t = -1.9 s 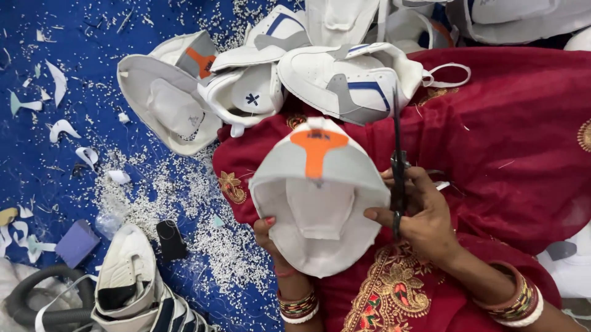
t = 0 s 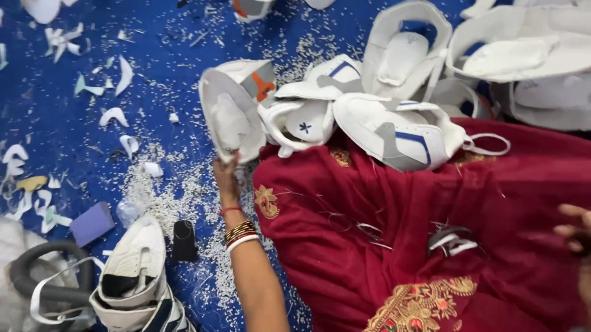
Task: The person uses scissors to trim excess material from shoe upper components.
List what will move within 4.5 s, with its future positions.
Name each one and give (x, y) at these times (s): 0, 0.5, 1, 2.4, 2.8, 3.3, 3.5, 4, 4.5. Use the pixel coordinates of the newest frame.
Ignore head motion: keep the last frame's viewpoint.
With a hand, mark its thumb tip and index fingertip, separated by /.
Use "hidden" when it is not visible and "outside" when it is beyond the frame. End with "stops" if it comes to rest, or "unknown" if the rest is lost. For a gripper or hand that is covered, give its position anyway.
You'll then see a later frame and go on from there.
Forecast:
black-handled scissors: hidden (571, 246) (502, 228) (438, 233) (475, 251) (451, 242) (480, 246) (467, 238) (438, 232)
white shoe upper with blue stripes: (231, 113) (300, 159) (405, 259) (408, 212) (415, 213) (416, 212) (419, 211) (406, 221) (389, 214)
white shoe upper with blue stripes: (249, 74) (193, 106) (395, 195) (364, 100) stops
left hand: (233, 155)/(219, 148) (308, 240)/(283, 222) (374, 274)/(377, 241) (377, 197)/(388, 182) (410, 201)/(413, 191) (407, 189)/(404, 184) (406, 190)/(406, 181) (430, 192)/(425, 161) (401, 167)/(394, 151)

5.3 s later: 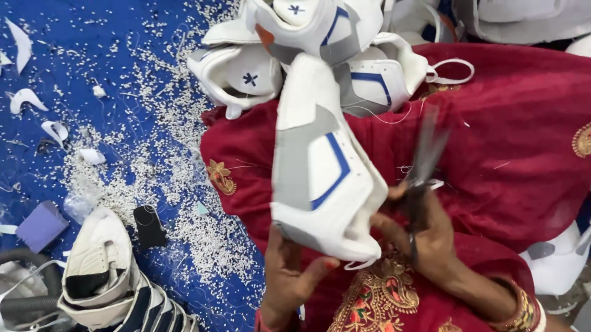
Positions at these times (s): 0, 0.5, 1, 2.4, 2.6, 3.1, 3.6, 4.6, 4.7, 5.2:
black-handled scissors: (417, 189) (419, 181) (419, 174) (402, 167) (407, 170) (415, 181) (413, 182) (392, 181) (393, 182) (437, 157)
white shoe upper with blue stripes: (323, 161) (349, 163) (359, 167) (357, 164) (356, 166) (372, 160) (375, 159) stops
left hand: (324, 262)/(301, 210) (359, 233)/(360, 210) (336, 150)/(356, 135) (333, 148)/(340, 141) (276, 142)/(268, 137) (349, 182)/(334, 178) (342, 171)/(334, 167) (335, 169)/(331, 168) (335, 170)/(332, 169) (291, 135)/(262, 123)
right hand: (379, 220)/(394, 193) (445, 213)/(445, 179) (467, 213)/(446, 168) (458, 198)/(431, 158) (456, 202)/(428, 162) (453, 213)/(434, 177) (462, 215)/(438, 175) (453, 206)/(423, 174) (450, 205)/(421, 177) (443, 191)/(450, 161)

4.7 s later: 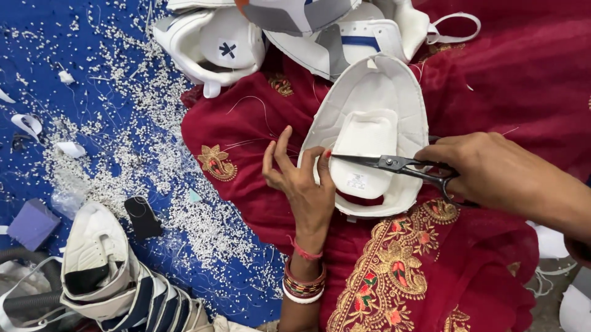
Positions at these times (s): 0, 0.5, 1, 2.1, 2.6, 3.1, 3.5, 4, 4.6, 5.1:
black-handled scissors: (390, 163) (437, 134) (429, 129) (381, 131) (466, 105) (478, 108) (455, 103) (434, 98) (448, 105) (435, 106)
white shoe upper with blue stripes: (368, 136) (370, 140) (370, 140) (369, 143) (372, 143) (331, 105) (344, 102) (338, 128) (346, 126) (361, 129)
left hand: (327, 154)/(322, 153) (273, 118)/(239, 107) (232, 102)/(230, 98) (316, 108)/(315, 102) (362, 194)/(343, 155) (273, 181)/(272, 149) (282, 178)/(278, 143) (284, 188)/(279, 156) (313, 193)/(293, 162) (327, 195)/(306, 164)
right hand: (452, 186)/(420, 156) (444, 171)/(452, 137) (464, 169)/(457, 129) (437, 153)/(415, 122) (451, 149)/(475, 120) (452, 159)/(461, 133) (437, 154)/(425, 132) (421, 157)/(414, 129) (422, 166)/(422, 129) (416, 160)/(420, 127)

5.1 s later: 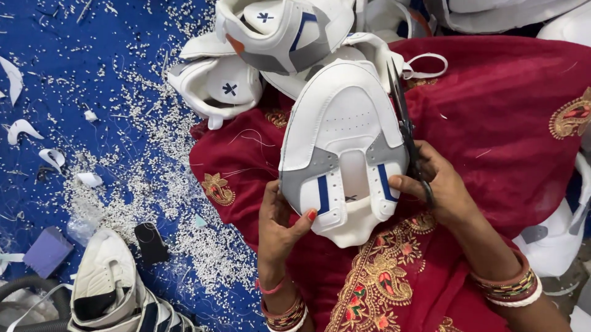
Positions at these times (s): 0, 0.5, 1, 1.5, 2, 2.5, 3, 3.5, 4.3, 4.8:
black-handled scissors: (406, 131) (417, 131) (415, 131) (419, 125) (415, 116) (432, 133) hidden hidden (415, 172) (397, 182)
white shoe upper with blue stripes: (344, 152) (338, 152) (335, 152) (338, 149) (344, 160) (335, 175) (516, 66) hidden hidden hidden
white shoe upper with blue stripes: (282, 30) (282, 30) (282, 30) (282, 30) (282, 30) (282, 30) (282, 30) outside (303, 189) (310, 188)
left hand: (315, 211)/(296, 183) (306, 210)/(289, 182) (302, 208)/(286, 179) (299, 199)/(290, 175) (288, 184)/(291, 153) (274, 194)/(273, 175) (258, 144)/(253, 119) (257, 59)/(251, 19) (290, 177)/(291, 150) (306, 171)/(307, 159)
right hand: (393, 178)/(396, 150) (400, 182)/(401, 153) (399, 183)/(402, 150) (402, 171)/(403, 143) (413, 147)/(399, 140) (410, 183)/(410, 154) (490, 116)/(482, 83) unknown

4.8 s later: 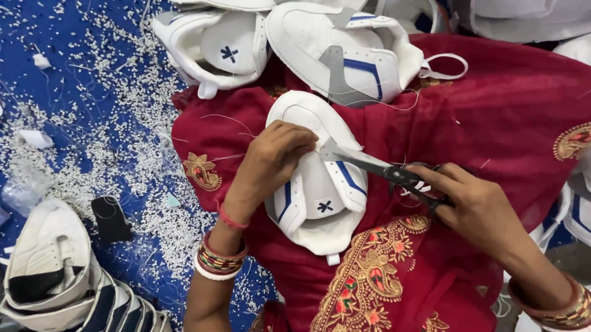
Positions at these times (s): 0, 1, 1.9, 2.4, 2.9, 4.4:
black-handled scissors: (397, 174) (403, 170) (377, 173) (384, 179) (392, 184) (385, 173)
white shoe upper with blue stripes: (316, 172) (315, 168) (316, 170) (355, 177) (321, 181) (312, 170)
left hand: (309, 153)/(314, 140) (233, 151)/(227, 133) (199, 167)/(146, 172) (337, 277)/(346, 260) (296, 177)/(288, 156) (221, 173)/(190, 158)
right hand: (439, 204)/(412, 163) (443, 200)/(416, 159) (362, 210)/(382, 166) (406, 195)/(406, 179) (442, 212)/(419, 170) (429, 199)/(402, 162)

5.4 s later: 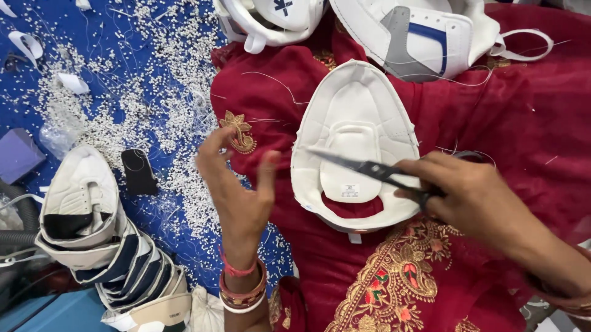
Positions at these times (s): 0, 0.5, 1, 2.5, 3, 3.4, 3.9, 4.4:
black-handled scissors: (376, 170) (387, 162) (368, 167) (437, 101) (382, 157) (374, 170) (399, 187) (391, 188)
white shoe upper with blue stripes: (355, 148) (358, 146) (356, 142) (324, 131) (297, 163) (294, 159) (297, 151) (297, 153)
left hand: (268, 148)/(248, 137) (299, 149)/(299, 141) (294, 146)/(292, 138) (259, 199)/(277, 189) (219, 192)/(216, 174) (314, 187)/(313, 176) (313, 178)/(324, 165) (318, 180)/(329, 166)
right hand: (422, 203)/(392, 166) (438, 191)/(416, 153) (424, 192)/(394, 156) (417, 145)/(399, 128) (341, 211)/(356, 180) (346, 211)/(360, 178) (431, 204)/(414, 172) (427, 204)/(403, 172)

